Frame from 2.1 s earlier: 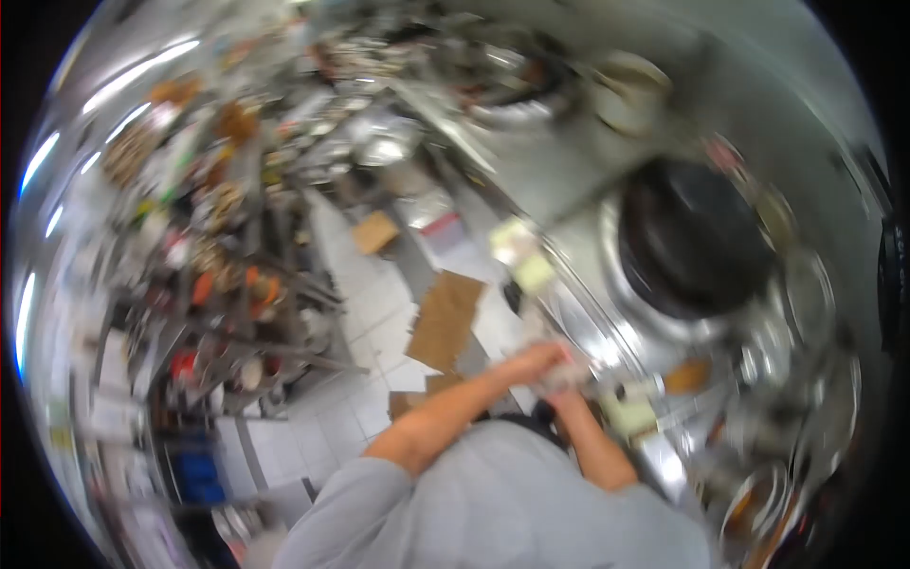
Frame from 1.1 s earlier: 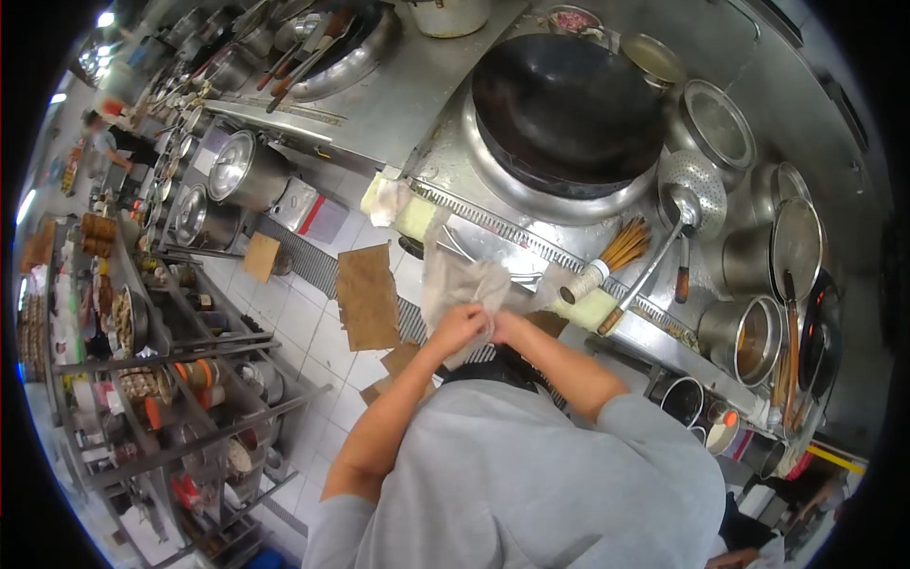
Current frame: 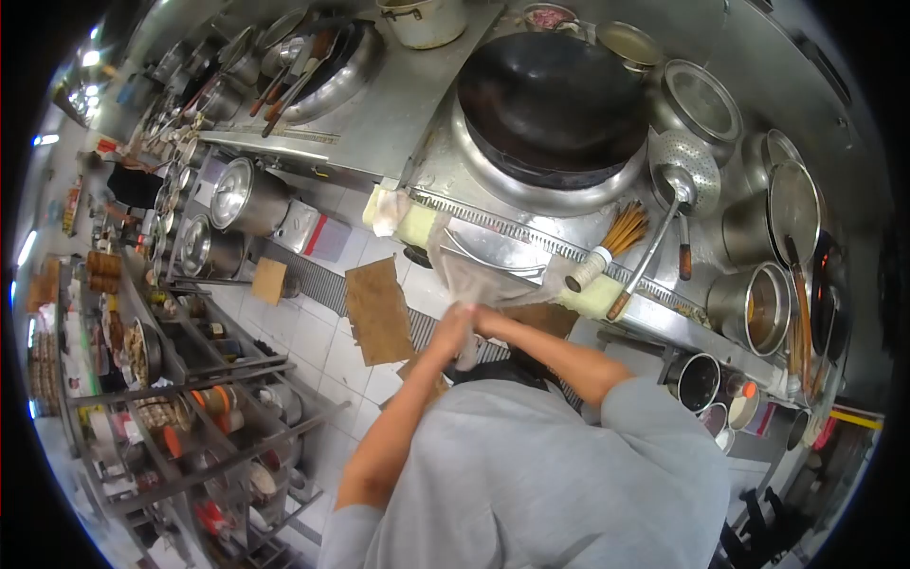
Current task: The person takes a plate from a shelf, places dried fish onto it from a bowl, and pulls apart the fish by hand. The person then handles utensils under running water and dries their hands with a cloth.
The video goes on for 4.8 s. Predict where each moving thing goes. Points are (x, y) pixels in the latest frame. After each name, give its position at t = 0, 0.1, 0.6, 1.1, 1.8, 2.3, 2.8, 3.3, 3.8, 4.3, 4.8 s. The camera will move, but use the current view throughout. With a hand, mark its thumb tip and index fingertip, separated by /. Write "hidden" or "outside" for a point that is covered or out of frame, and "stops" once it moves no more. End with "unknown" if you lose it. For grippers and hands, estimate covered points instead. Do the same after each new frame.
thin grey-beige cloth: (469, 284) (468, 285) (469, 286) (476, 282) (469, 284) (470, 284) (468, 285) (467, 284) (468, 297) (498, 296) (498, 296)
left hand: (465, 304)/(462, 299) (462, 294)/(467, 299) (437, 288)/(445, 288) (461, 272)/(468, 270) (422, 283)/(419, 278) (425, 277)/(435, 283) (447, 327)/(447, 324) (440, 296)/(439, 309) (376, 317)/(375, 302) outside/(377, 556) (342, 372)/(327, 351)
right hand: (460, 314)/(458, 316) (452, 324)/(454, 322) (478, 297)/(463, 314) (467, 268)/(446, 276) (463, 290)/(450, 302) (441, 283)/(434, 290) (451, 286)/(439, 287) (449, 279)/(448, 286) (494, 317)/(487, 306) outside/(391, 559) (324, 354)/(311, 342)

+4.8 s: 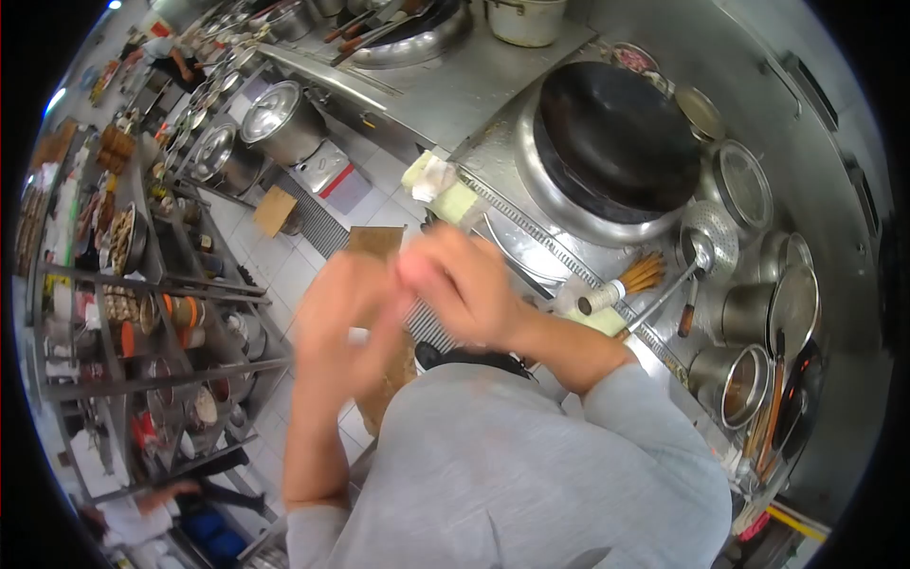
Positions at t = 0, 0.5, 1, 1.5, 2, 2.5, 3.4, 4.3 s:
left hand: (406, 305)/(402, 277) (410, 478)/(409, 478) (370, 432)/(374, 431) (326, 468)/(314, 466) (326, 548)/(318, 558) (309, 538)/(306, 550) (321, 419)/(321, 416) (285, 312)/(289, 311)
right hand: (407, 277)/(395, 260) (529, 345)/(530, 347) (454, 298)/(448, 291) (424, 321)/(420, 311) (326, 362)/(321, 360) (330, 342)/(329, 335) (389, 298)/(390, 290) (425, 276)/(428, 274)

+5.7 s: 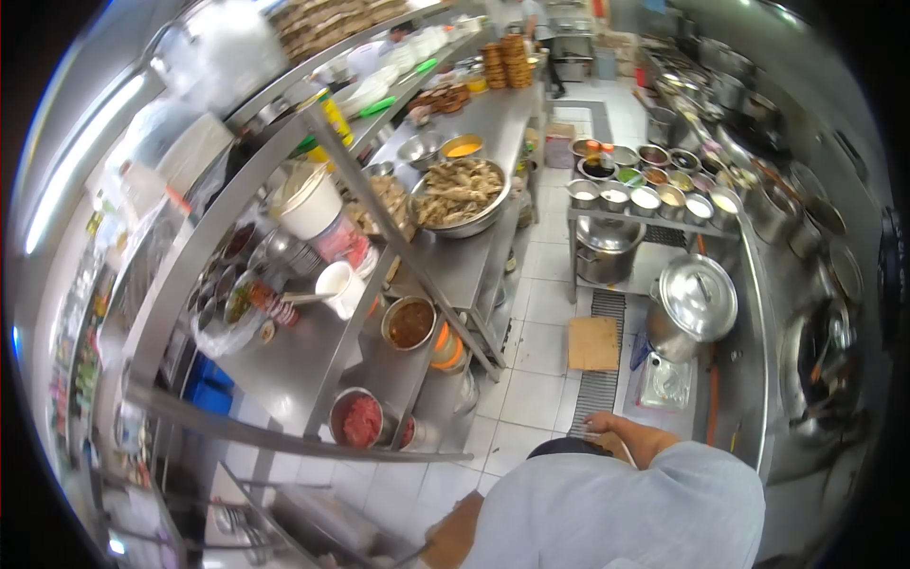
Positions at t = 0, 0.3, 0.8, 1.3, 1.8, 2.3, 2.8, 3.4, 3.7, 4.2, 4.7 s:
left hand: (479, 499)/(481, 496) (500, 509)/(501, 506) (536, 512)/(534, 507) (528, 551)/(525, 545) outside outside outside outside outside outside outside
right hand: (583, 430)/(583, 420) (604, 418)/(605, 416) (603, 435)/(607, 431) (603, 443)/(603, 441) (523, 497)/(518, 493) (467, 528)/(459, 525) (448, 533)/(443, 531) (357, 555)/(339, 543) outside outside outside

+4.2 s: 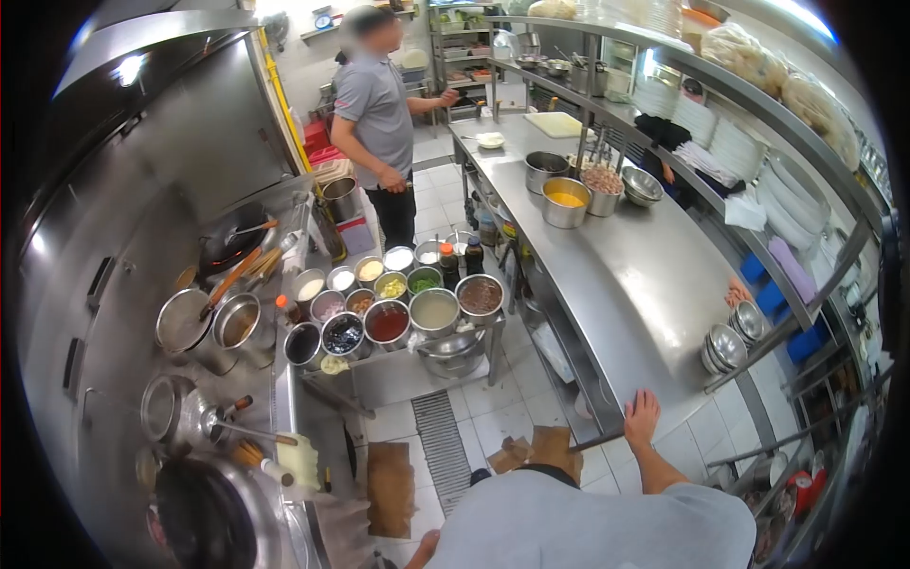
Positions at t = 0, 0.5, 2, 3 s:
left hand: (443, 522)/(445, 524) (449, 499)/(449, 497) unknown

